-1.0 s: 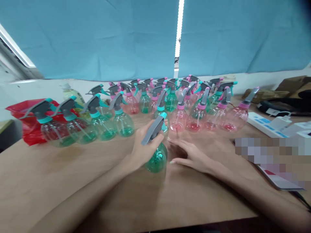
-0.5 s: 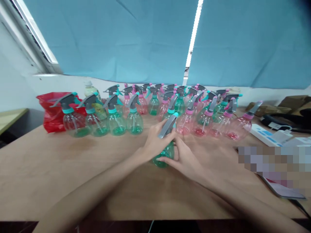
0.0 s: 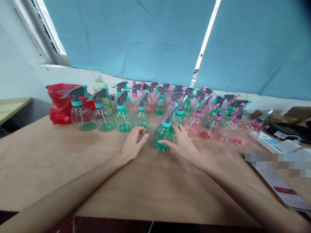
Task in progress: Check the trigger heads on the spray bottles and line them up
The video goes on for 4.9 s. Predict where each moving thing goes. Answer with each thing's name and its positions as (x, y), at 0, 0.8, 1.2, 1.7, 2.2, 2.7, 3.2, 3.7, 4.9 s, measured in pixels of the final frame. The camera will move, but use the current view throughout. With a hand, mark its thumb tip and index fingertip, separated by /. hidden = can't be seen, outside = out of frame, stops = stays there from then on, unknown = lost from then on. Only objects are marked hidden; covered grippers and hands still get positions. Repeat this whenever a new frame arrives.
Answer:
green spray bottle with grey and teal trigger: (165, 131) (159, 118) (160, 113) stops
green spray bottle with grey and teal trigger: (179, 116) (179, 116) (179, 116) (177, 118) (177, 120) (182, 137) (182, 146) (183, 145) (180, 142)
left hand: (147, 134)/(147, 133) (150, 141)/(149, 146) (150, 142)/(149, 146) (151, 142)/(149, 146) (150, 139)/(147, 144) (178, 138)/(174, 130) (197, 136)/(193, 125) (190, 134)/(193, 129) (184, 132)/(185, 133)
right hand: (160, 140)/(167, 125) (155, 123)/(164, 112) (160, 123)/(165, 112) (174, 122)/(184, 112) (171, 126)/(182, 116) (174, 145)/(185, 127) (169, 164)/(179, 136) (190, 159)/(187, 145) (184, 157)/(180, 141)

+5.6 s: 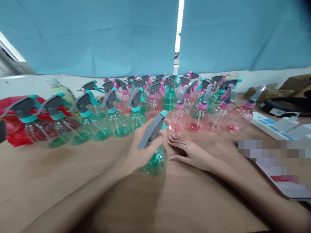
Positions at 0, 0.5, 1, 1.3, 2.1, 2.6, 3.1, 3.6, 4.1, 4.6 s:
left hand: (162, 136)/(165, 131) (161, 136)/(162, 134) (160, 136)/(163, 135) (160, 136)/(164, 134) (161, 136)/(162, 132) (163, 135)/(166, 126) (162, 136)/(162, 132) (162, 135)/(162, 135) (161, 137)/(164, 136) (161, 136)/(160, 137)

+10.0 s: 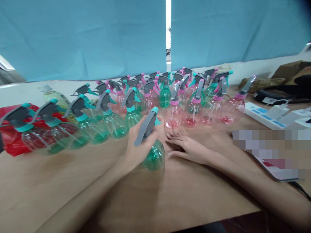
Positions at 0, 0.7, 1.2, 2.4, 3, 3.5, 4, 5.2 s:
green spray bottle with grey and teal trigger: (152, 144) (146, 149) (151, 125) (154, 110) stops
pink spray bottle with grey and pink trigger: (174, 110) (174, 110) (174, 110) (173, 110) (175, 117) (172, 141) (164, 149) hidden
left hand: (156, 131)/(157, 129) (162, 130)/(161, 117) (151, 138)/(149, 136) (157, 144)/(159, 143) (164, 133)/(162, 131) (187, 126)/(178, 112) (170, 133)/(176, 126) unknown
right hand: (169, 156)/(165, 141) (145, 164)/(154, 130) (154, 131)/(158, 118) (172, 115)/(179, 101) (170, 122)/(176, 113) (165, 151)/(170, 130) (171, 161)/(169, 141) (172, 142)/(169, 136)

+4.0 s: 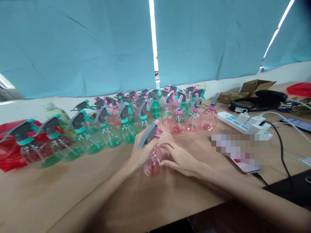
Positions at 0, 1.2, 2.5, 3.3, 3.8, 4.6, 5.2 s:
right hand: (159, 163)/(159, 147) (163, 148)/(160, 144) unknown

